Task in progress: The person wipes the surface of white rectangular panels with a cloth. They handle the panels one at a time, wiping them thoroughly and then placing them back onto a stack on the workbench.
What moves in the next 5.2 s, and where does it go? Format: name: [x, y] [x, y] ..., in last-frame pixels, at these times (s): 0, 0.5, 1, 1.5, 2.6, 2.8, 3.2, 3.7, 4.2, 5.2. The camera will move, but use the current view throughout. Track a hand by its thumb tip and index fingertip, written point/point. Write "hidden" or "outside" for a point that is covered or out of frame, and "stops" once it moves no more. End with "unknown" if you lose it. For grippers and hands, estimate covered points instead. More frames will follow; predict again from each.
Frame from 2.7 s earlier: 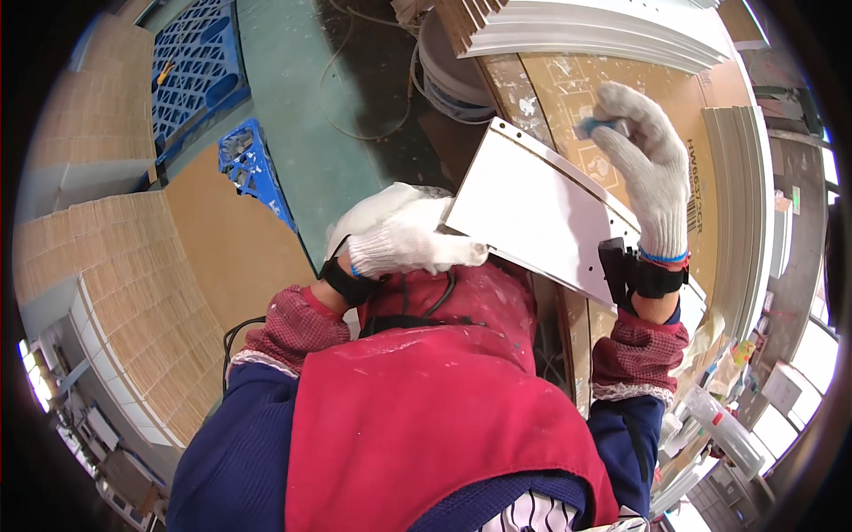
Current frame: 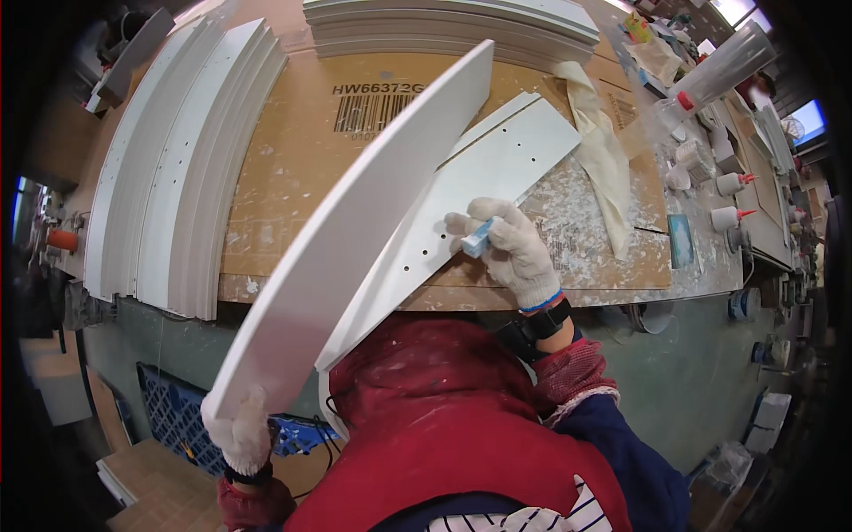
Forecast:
white rectangular panel: [353, 226] [352, 253] [400, 271] [435, 248] [422, 256] [412, 268] [406, 278] [401, 283] [398, 297] [388, 292]
small blue sanding block: [477, 239] [428, 240] [472, 283] [594, 222] [591, 230] stops
cream wiping cloth: [600, 157] [600, 157] [600, 157] [600, 157] [597, 117] [524, 137] [427, 202] [515, 150] [415, 232] [316, 412]
left hand: [249, 391]/[246, 375] [255, 384]/[262, 380] [301, 378]/[309, 375] [310, 381]/[316, 367] [318, 375]/[326, 365] [316, 372]/[327, 359] [319, 373]/[333, 362] [316, 375]/[333, 372] [297, 372]/[325, 350] [326, 384]/[313, 352]
right hand: [497, 224]/[476, 204] [453, 220]/[437, 198] [495, 264]/[480, 237] [607, 226]/[608, 213] [606, 103]/[608, 93] [525, 122]/[527, 105] [402, 233]/[408, 213] [489, 121]/[510, 116] [388, 268]/[383, 257] [340, 395]/[328, 388]

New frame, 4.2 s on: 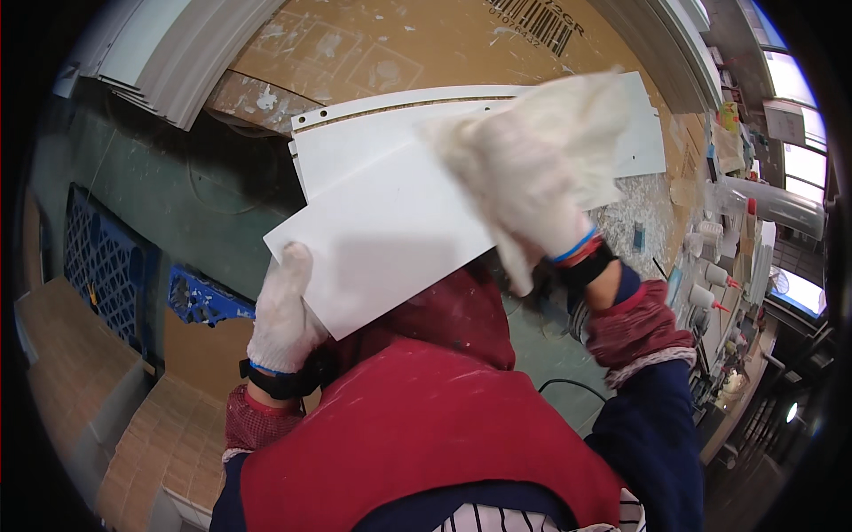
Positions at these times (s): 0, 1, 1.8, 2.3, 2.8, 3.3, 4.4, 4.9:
white rectangular panel: [466, 199] [471, 190] [492, 179] [486, 165] [481, 160] [478, 174] [489, 168] [491, 162]
cream wiping cloth: [546, 146] [282, 310] [637, 203] stops
metal scraper blade: [591, 238] [591, 238] [591, 238] [585, 222] [656, 148] [571, 117] [687, 167] [424, 170]
left hand: [288, 243]/[326, 223] [321, 272]/[308, 219] [296, 249]/[320, 228] [289, 255]/[303, 236] [296, 253]/[312, 239] [299, 267]/[311, 257] [295, 256]/[306, 243] [300, 262]/[311, 251]
right hand: [476, 161]/[478, 147] [328, 290]/[316, 276] [695, 154]/[693, 165] [573, 239]/[580, 241] [651, 168]/[655, 160] [578, 139]/[577, 131] [677, 168]/[670, 169] [454, 202]/[453, 192]

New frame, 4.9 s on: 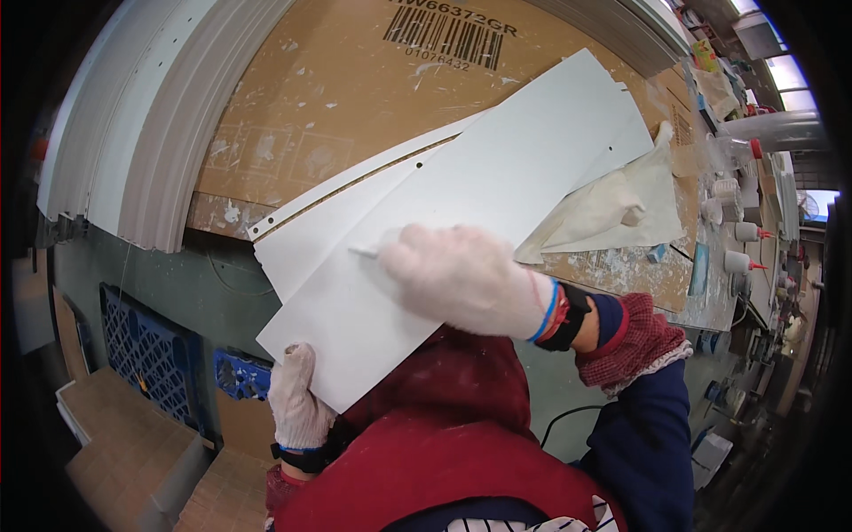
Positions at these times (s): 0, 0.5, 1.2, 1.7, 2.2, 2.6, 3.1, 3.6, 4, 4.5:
white rectangular panel: [459, 206] [452, 227] [448, 235] [446, 238] [441, 239] stops
metal scraper blade: [366, 253] [460, 182] [446, 215] stops
left hand: [299, 348]/[310, 335] [314, 353]/[313, 341] [312, 353]/[314, 341] [304, 349]/[315, 336] [304, 349]/[316, 335] [306, 351]/[318, 339] [311, 349]/[313, 339] [327, 358]/[320, 345] [319, 355]/[316, 342] [302, 348]/[316, 335]
right hand: [418, 267]/[414, 257] [497, 193]/[488, 178] [488, 236]/[467, 209] [492, 238]/[464, 211] [484, 226]/[464, 209] stops

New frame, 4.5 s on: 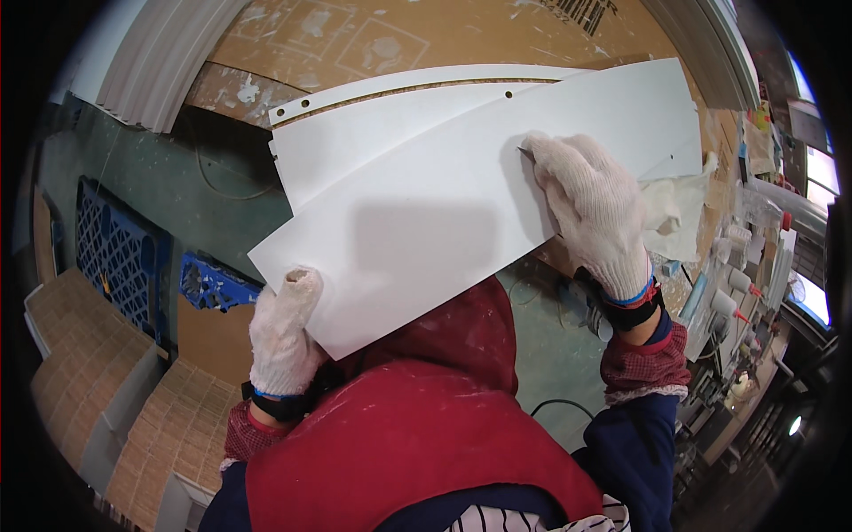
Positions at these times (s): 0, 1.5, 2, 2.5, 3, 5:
metal scraper blade: [526, 153] [521, 160] [527, 152] [521, 157] [526, 149] [530, 118]
right hand: [546, 179]/[538, 159] [549, 183]/[535, 160] [549, 183]/[536, 155] [547, 181]/[535, 157] [549, 178]/[537, 154] [543, 141]/[534, 127]

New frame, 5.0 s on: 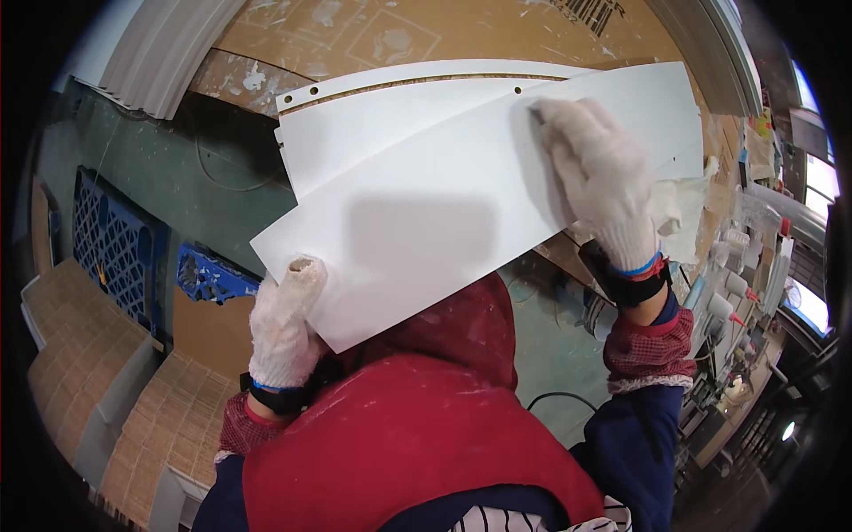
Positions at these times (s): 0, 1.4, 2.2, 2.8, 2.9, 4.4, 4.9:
metal scraper blade: [537, 114] [535, 151] [526, 161] [528, 158] [523, 168] hidden hidden
left hand: [306, 270]/[319, 252] [323, 278]/[320, 258] [311, 269]/[321, 254] [313, 267]/[327, 255] [314, 265]/[329, 254] [258, 237]/[341, 219] [230, 245]/[341, 217]
right hand: [549, 138]/[540, 124] [554, 178]/[542, 147] [552, 179]/[536, 152] [549, 179]/[535, 154] [549, 178]/[537, 153] [360, 301]/[342, 290] [341, 274]/[337, 265]

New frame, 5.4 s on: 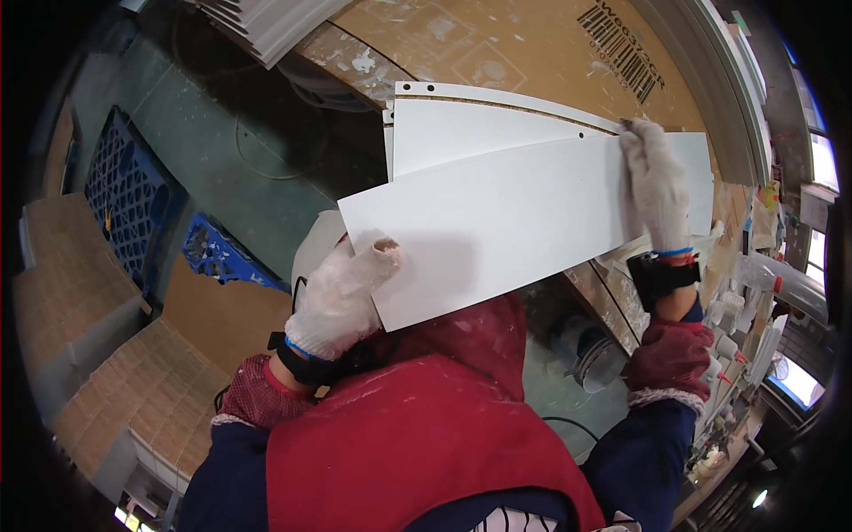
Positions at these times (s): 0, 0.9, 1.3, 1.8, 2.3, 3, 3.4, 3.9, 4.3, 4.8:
white rectangular panel: [546, 210] [548, 196] [548, 194] [547, 193] [550, 193] [555, 191] [554, 193] [579, 192] [558, 199] [557, 198]
metal scraper blade: [626, 125] [642, 179] [680, 167] [670, 169] [703, 170] [633, 149] [679, 128] hidden hidden hidden
left hand: [387, 259]/[397, 239] [337, 245]/[343, 234] [335, 241]/[349, 238] [333, 238]/[347, 235] [337, 240]/[345, 234] [347, 241]/[354, 230] [362, 267]/[353, 247] [360, 234]/[371, 206] [318, 205]/[383, 191] [310, 212]/[362, 197]
right hand: [627, 135]/[629, 125] [652, 202]/[648, 182] [692, 183]/[693, 173] [689, 181]/[690, 172] [709, 175]/[711, 171] [636, 186]/[633, 167] [681, 140]/[680, 135] [517, 165]/[521, 152] [641, 158]/[645, 145] [688, 181]/[689, 175]

